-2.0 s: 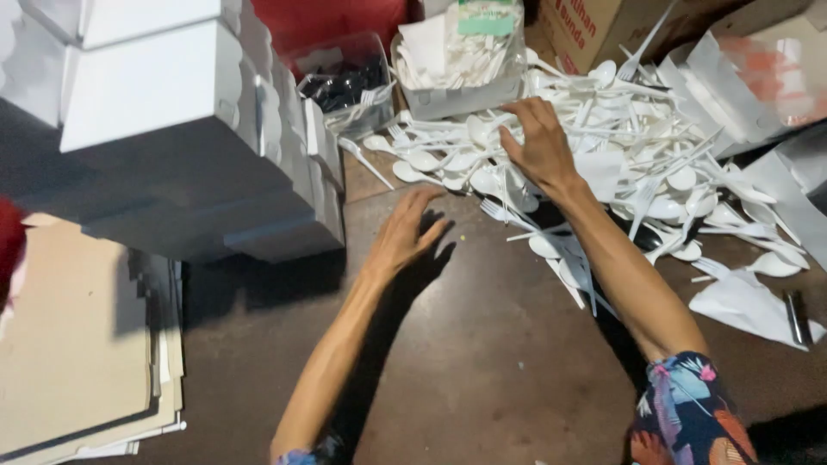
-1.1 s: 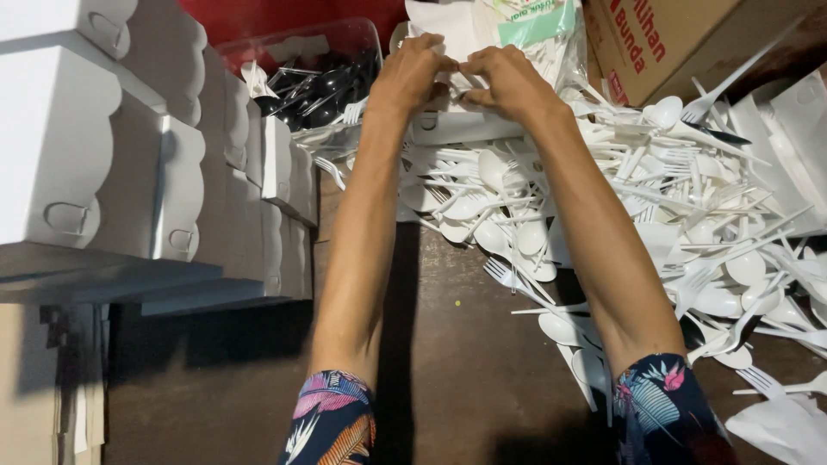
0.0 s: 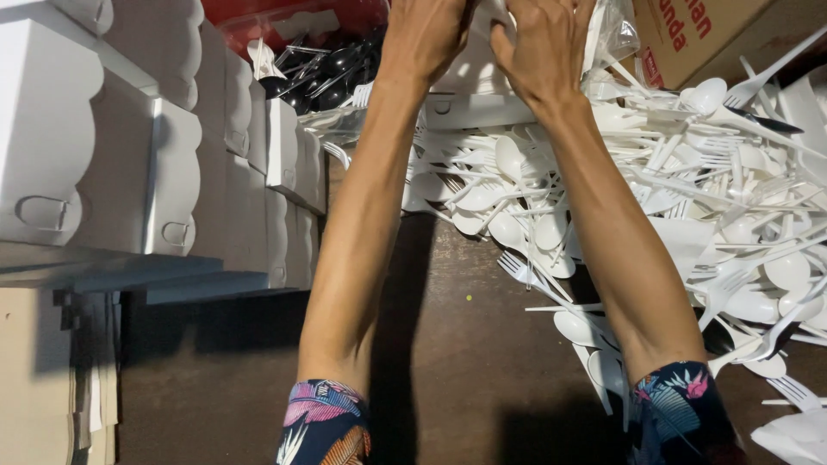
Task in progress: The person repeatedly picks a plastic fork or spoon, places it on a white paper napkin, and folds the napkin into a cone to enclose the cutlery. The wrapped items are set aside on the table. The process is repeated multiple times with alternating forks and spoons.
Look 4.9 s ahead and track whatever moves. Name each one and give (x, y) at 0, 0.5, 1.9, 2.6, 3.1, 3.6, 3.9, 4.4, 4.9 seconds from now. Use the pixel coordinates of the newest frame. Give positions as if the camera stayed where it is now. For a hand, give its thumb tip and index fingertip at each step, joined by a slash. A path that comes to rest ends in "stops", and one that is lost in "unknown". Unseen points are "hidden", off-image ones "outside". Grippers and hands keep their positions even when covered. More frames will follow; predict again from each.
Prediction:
stack of white napkins: (481, 32) (489, 3) (402, 402) (405, 393) (395, 342) stops
white plastic spoon: hidden hidden (602, 360) (602, 360) (602, 360) (546, 313) (543, 314) (561, 332) (537, 316)
left hand: (469, 1)/outside outside (369, 378)/(329, 340) (421, 464)/(390, 372) outside/(387, 372) (414, 463)/(386, 375) (414, 464)/(387, 378) outside/(386, 375) (450, 387)/(422, 326)
right hand: (502, 21)/(509, 20) outside (418, 375)/(467, 313) (450, 372)/(459, 344) (537, 311)/(539, 297) (540, 295)/(540, 271) (560, 304)/(563, 285) (586, 321)/(582, 309) (570, 321)/(562, 304)

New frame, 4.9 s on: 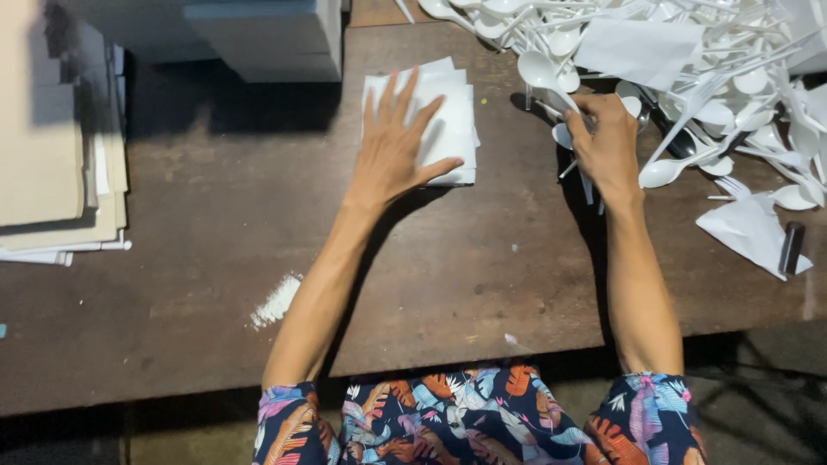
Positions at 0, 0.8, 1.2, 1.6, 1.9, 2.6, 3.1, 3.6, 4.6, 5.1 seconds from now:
white paper napkin: hidden hidden hidden hidden hidden hidden hidden (416, 123) (439, 140) (441, 241)
white plastic spoon: (552, 83) (606, 71) (641, 46) (599, 86) (484, 121) (420, 175) (429, 171) (465, 63) (517, 69) (475, 178)
white plastic fork: hidden hidden hidden (564, 56) (484, 136) (434, 182) (432, 173) (472, 67) (525, 72) (483, 177)
left hand: (461, 163)/(444, 99) (531, 22)/outside outside (508, 86)/(526, 68) (483, 195)/(483, 176) (404, 169)/(391, 166) (404, 171)/(398, 153) (380, 108)/(368, 114) (409, 155)/(390, 87) (415, 240)/(397, 195)
right hand: (571, 112)/(565, 102) (606, 92)/(619, 76) (635, 80)/(644, 64) (590, 80)/(570, 77) (483, 144)/(476, 137) (446, 197)/(441, 180) (446, 185)/(442, 170) (466, 87)/(470, 79) (501, 128)/(501, 109) (482, 197)/(482, 182)

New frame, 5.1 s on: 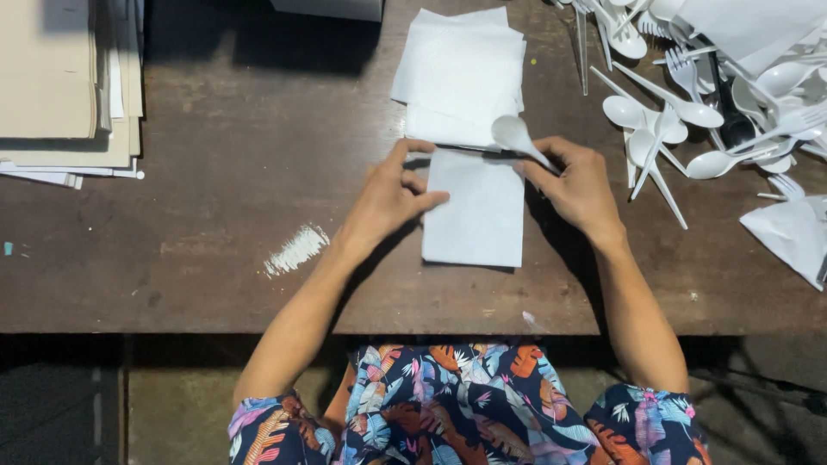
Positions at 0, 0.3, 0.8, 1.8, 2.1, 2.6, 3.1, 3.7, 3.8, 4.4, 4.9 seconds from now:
white paper napkin: (474, 208) (464, 234) (470, 236) (461, 231) (461, 231) (460, 234) (463, 236) (467, 234) (468, 234) (476, 241) (473, 250)
white plastic spoon: (525, 142) (528, 138) (495, 175) (453, 247) (452, 248) (453, 245) (450, 242) (454, 229) (453, 232) hidden hidden
white plastic fork: (527, 145) (529, 141) (498, 176) (452, 248) (451, 249) (452, 246) (450, 242) (454, 229) (453, 232) hidden hidden
left hand: (448, 204)/(434, 153) (450, 229)/(449, 178) (438, 223)/(436, 181) (439, 201)/(440, 166) (439, 185)/(440, 160) (451, 173)/(447, 169) (463, 186)/(456, 174) (477, 183)/(487, 160) (474, 184)/(486, 155) (488, 203)/(503, 176) (469, 274)/(472, 228)
right hand: (523, 167)/(526, 150) (539, 163)/(532, 140) (521, 188)/(510, 171) (479, 238)/(466, 232) (479, 239)/(467, 234) (479, 241)/(469, 233) (480, 245)/(472, 236) (483, 236)/(472, 225) (482, 234)/(473, 226) (495, 201)/(497, 166) (500, 253)/(495, 247)

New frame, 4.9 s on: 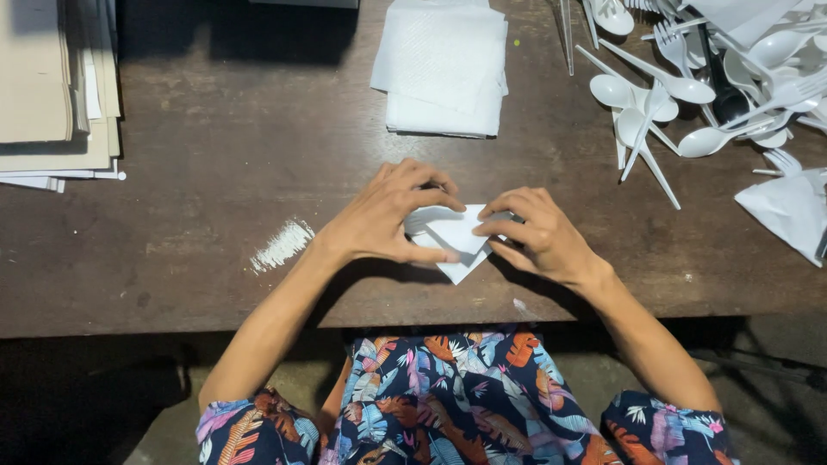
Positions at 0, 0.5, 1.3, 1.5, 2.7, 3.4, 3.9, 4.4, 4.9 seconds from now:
white paper napkin: (459, 238) (463, 241) (467, 235) (467, 227) (476, 139) (482, 143) (456, 120) (451, 119) (464, 135)
white plastic spoon: hidden hidden hidden hidden (461, 97) (460, 96) (421, 88) (434, 95) (458, 98)
white plastic fork: hidden hidden hidden hidden (463, 102) (461, 100) (424, 90) (436, 99) (458, 104)
left hand: (454, 262)/(456, 215) (460, 223)/(447, 212) (457, 219)/(452, 203) (471, 221)/(481, 156) (502, 167)/(478, 131) (486, 145)/(462, 149) (464, 120)/(444, 127) (476, 133)/(456, 134) (477, 152)/(447, 106)
right hand: (487, 240)/(482, 234) (482, 222)/(487, 208) (483, 219)/(478, 199) (484, 219)/(474, 213) (476, 163)/(478, 149) (477, 170)/(480, 157) (479, 152)/(472, 155) (468, 166)/(479, 126) (473, 163)/(481, 132)

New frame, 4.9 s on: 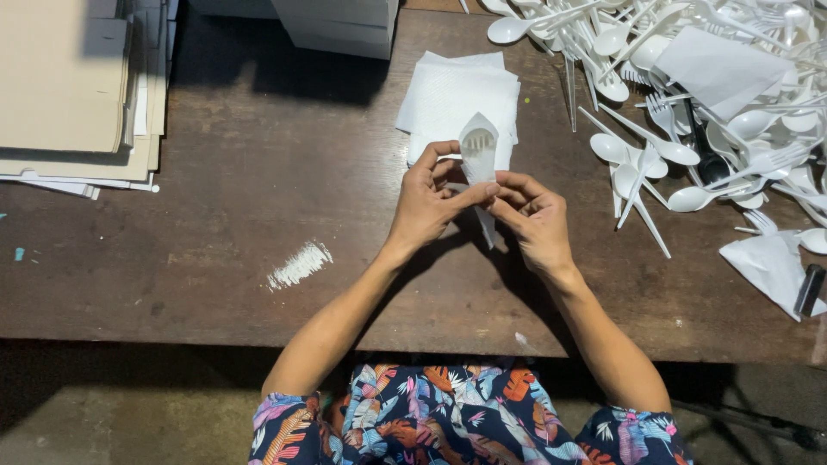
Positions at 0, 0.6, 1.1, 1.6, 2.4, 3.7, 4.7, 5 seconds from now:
white paper napkin: (481, 174) (466, 182) (472, 194) (473, 201) (369, 139) (359, 140) stops
white paper napkin: hidden hidden hidden hidden hidden (488, 105) (469, 210) (467, 236)
left hand: (494, 191)/(469, 148) (470, 172)/(439, 131) (478, 191)/(454, 137) (489, 212)/(482, 179) (370, 140)/(366, 119) (480, 149)/(478, 133) (449, 244)/(456, 235) (461, 290)/(452, 257)
right hand: (487, 200)/(496, 173) (472, 220)/(473, 202) (476, 249)/(470, 224) (493, 185)/(500, 175) (378, 121)/(385, 92) (527, 95)/(530, 76) (511, 252)/(498, 245) (508, 278)/(494, 268)

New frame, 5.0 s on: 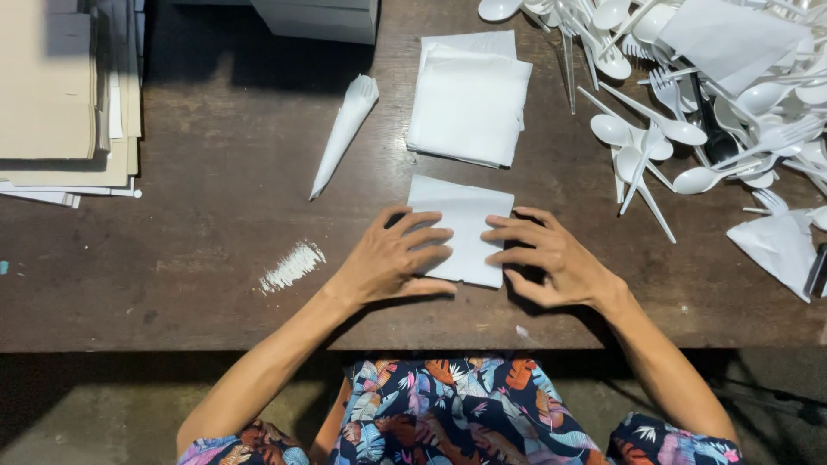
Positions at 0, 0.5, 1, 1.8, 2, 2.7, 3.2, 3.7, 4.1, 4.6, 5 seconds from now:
white plastic spoon: (642, 187) (642, 187) (641, 177) (728, 183) (779, 189) (808, 125) (613, 111) (547, 149) (533, 115) (524, 120) (482, 160)
white plastic fork: (672, 99) (672, 99) hidden hidden hidden (801, 87) (679, 62) (540, 123) (523, 121) (522, 122) (481, 159)
left hand: (455, 289)/(445, 254) (469, 278)/(449, 193) (554, 162)/(567, 132) (721, 126)/(725, 119) (676, 155)/(722, 130) (760, 69)/(763, 55) (627, 147)/(618, 149) (522, 204)/(514, 208) (507, 200)/(503, 206) (510, 198)/(519, 201) (472, 148)/(463, 109)
right hand: (503, 274)/(489, 264) (473, 271)/(472, 206) (640, 191)/(654, 173) (730, 189)/(726, 185) (778, 195)/(777, 190) (810, 138)/(810, 126) (605, 122)/(603, 120) (551, 136)/(541, 127) (539, 138)/(533, 131) (528, 144)/(528, 137) (489, 180)/(487, 167)

